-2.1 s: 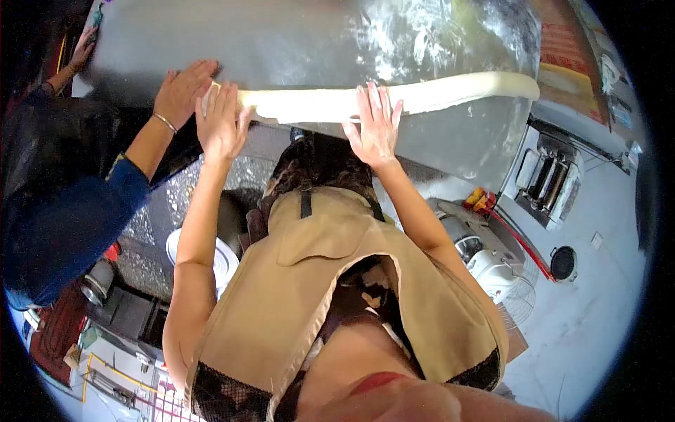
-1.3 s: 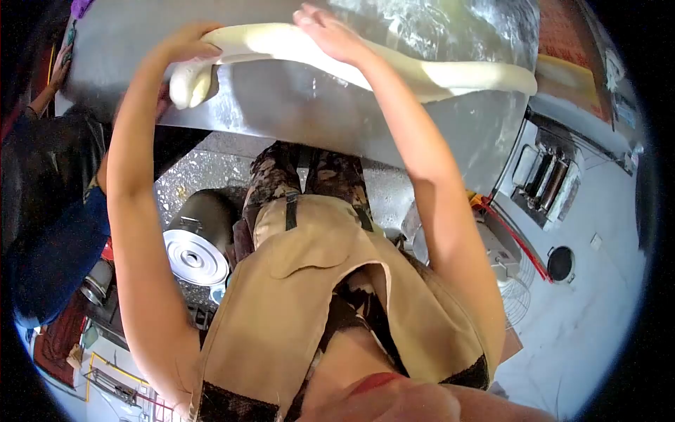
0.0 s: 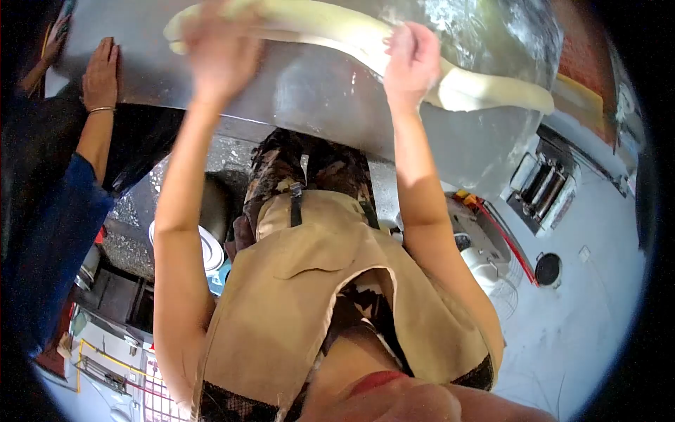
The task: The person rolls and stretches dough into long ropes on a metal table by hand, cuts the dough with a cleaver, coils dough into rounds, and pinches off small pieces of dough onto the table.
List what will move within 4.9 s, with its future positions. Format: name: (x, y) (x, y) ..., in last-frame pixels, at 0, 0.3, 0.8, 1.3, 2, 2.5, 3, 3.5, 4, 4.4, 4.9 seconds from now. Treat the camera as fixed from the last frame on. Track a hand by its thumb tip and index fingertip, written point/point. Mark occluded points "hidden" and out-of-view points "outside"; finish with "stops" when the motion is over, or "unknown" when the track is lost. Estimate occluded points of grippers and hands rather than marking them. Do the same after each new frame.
long dough rope: (353, 34) (382, 37) (378, 32) (393, 46) (393, 46) (384, 50) (385, 61) (426, 91) (419, 56) (427, 54) (436, 37)
left hand: (254, 35)/(258, 8) (374, 21)/(380, 7) (373, 9)/(372, 3) (403, 104)/(415, 76) (218, 193)/(211, 190) outside (197, 32)/(215, 3) (456, 111)/(454, 76) (406, 61)/(426, 34) (520, 77)/(516, 53) (507, 52)/(507, 26)
right hand: (389, 30)/(391, 26) (428, 26)/(427, 23) (398, 41)/(401, 36) (425, 106)/(414, 98) (492, 26)/(490, 27) (415, 52)/(442, 34) (404, 70)/(425, 57) (487, 93)/(497, 77) (496, 83)/(498, 65) (522, 60)/(528, 46) (538, 59)/(545, 46)

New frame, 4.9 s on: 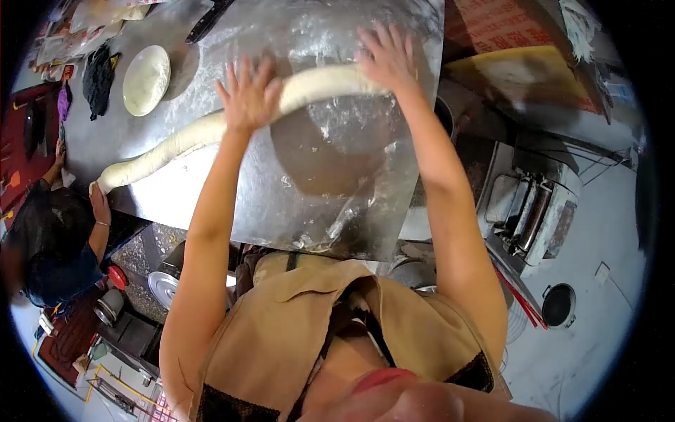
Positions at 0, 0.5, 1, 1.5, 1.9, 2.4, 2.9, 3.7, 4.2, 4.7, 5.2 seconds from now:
long dough rope: (243, 114) (271, 173) (252, 188) (216, 163) (195, 152) (174, 157) (191, 161) (198, 159) (239, 161) (231, 161) (233, 150)
left hand: (278, 92)/(263, 65) (258, 163)/(245, 140) (219, 200)/(205, 174) (214, 183)/(205, 154) (175, 163)/(171, 146) (139, 171)/(134, 161) (133, 153)/(132, 144) (107, 159)/(95, 152) (259, 173)/(249, 137) (269, 159)/(255, 129) (284, 189)/(264, 152)
right hand: (361, 57)/(372, 31) (291, 166)/(306, 133) (337, 179)/(345, 148) (353, 131)/(361, 108) (147, 90)/(144, 89) (110, 142)/(112, 142) (165, 112)/(154, 107) (166, 129)/(159, 128) (334, 159)/(352, 136) (308, 156)/(322, 124) (322, 174)/(331, 137)

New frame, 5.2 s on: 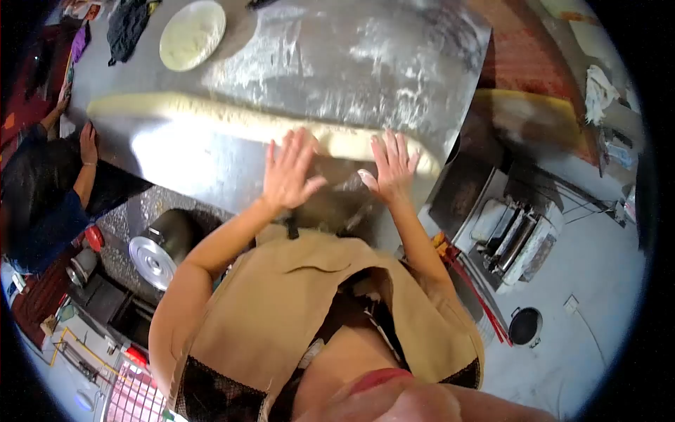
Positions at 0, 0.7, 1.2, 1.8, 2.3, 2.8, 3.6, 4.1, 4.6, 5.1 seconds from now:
long dough rope: (264, 128) (289, 124) (249, 107) (215, 125) (244, 80) (225, 131) (198, 130) (232, 121) (239, 107) (269, 149)
left hand: (323, 177)/(312, 138) (352, 149)/(354, 111) (229, 112)/(227, 99) (147, 131)/(148, 102) (176, 97)/(167, 77) (167, 160)/(159, 136) (169, 144)/(155, 123) (157, 138)/(154, 118) (171, 128)/(167, 89) (206, 161)/(216, 121)
right hand: (359, 170)/(374, 139) (458, 112)/(458, 92) (285, 105)/(293, 80) (266, 138)/(264, 110) (261, 60)/(283, 34) (230, 124)/(240, 102) (157, 129)/(162, 115) (198, 146)/(199, 116) (189, 107)/(198, 71) (295, 173)/(300, 136)

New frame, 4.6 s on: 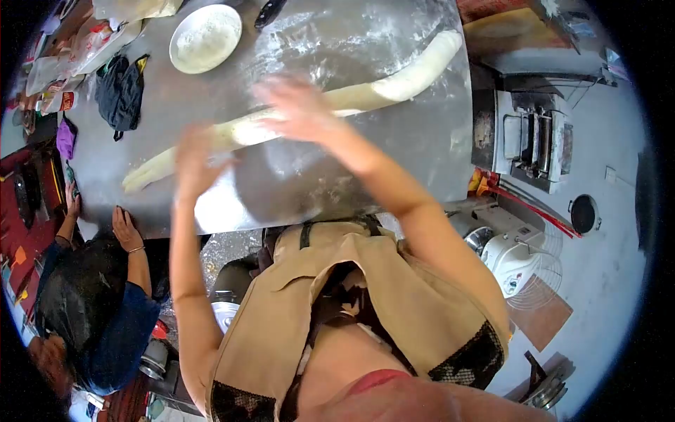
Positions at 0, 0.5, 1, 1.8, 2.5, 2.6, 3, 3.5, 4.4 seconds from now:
long dough rope: (306, 111) (339, 143) (318, 133) (233, 145) (228, 169) (235, 166) (220, 169) (202, 169) (230, 157)
dark metal cleaver: (271, 11) (271, 11) (271, 11) outside (140, 166) (140, 165) (135, 165) (169, 155) (204, 137)
left hand: (232, 163)/(212, 125) (281, 180)/(278, 138) (379, 124)/(386, 108) (143, 169)/(122, 177) (138, 175)/(132, 177) (142, 173)/(137, 174) (135, 176)/(132, 175) (164, 174)/(141, 185) (210, 170)/(189, 166)
right hand: (259, 126)/(255, 88) (371, 155)/(360, 121) (436, 133)/(436, 99) (326, 27)/(342, 10) (158, 171)/(157, 168) (158, 169)/(157, 167) (150, 165)/(151, 160) (191, 159)/(191, 152) (230, 147)/(237, 137)

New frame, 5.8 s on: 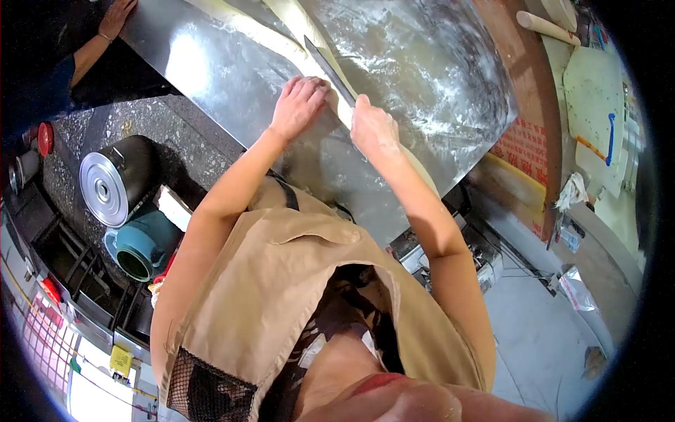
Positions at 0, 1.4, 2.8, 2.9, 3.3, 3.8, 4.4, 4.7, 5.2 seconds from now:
long dough rope: (329, 79) (367, 103) (397, 128) (396, 125) (423, 142) (420, 139) (423, 131) (425, 117) (411, 107)
dark metal cleaver: (330, 72) (367, 115) (395, 147) (394, 145) (450, 163) (428, 194) (419, 184) (477, 167) (487, 123)
left hand: (322, 105)/(327, 88) (353, 131)/(361, 116) (398, 183)/(410, 173) (395, 181)/(408, 173) (397, 191)/(409, 184) (410, 210)/(425, 206) (411, 210)/(424, 205) (424, 172)/(441, 163) (406, 137)/(434, 125)
right hand: (357, 115)/(363, 111) (395, 159)/(396, 154) (416, 179)/(421, 175) (414, 178)/(421, 174) (456, 204)/(461, 206) (442, 226)/(446, 227) (434, 214)/(437, 211) (479, 200)/(483, 196) (456, 171)/(460, 161)

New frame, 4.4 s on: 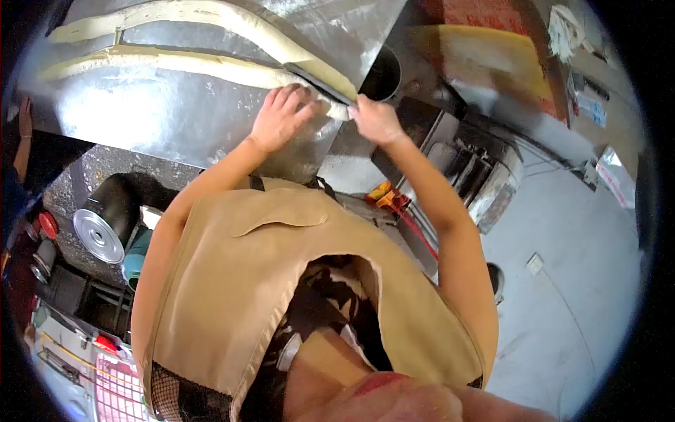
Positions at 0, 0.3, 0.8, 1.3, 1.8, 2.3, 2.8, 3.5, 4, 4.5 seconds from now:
long dough rope: (237, 21) (213, 9) (219, 11) outside outside outside outside outside outside outside
long dough strip: hidden (199, 68) (199, 68) (199, 68) (211, 81) (198, 86) stops
dark metal cleaver: (320, 84) (382, 23) outside outside stops
left hand: (301, 120)/(314, 105) (268, 63)/(278, 38) (237, 41)/(258, 6) outside (324, 105)/(333, 62) outside outside outside outside (124, 21)/(118, 1)
right hand: (354, 112)/(360, 107) (400, 61)/(406, 54) (339, 40)/(345, 26) (374, 31)/(382, 17) (363, 13)/(366, 14) outside outside outside outside outside

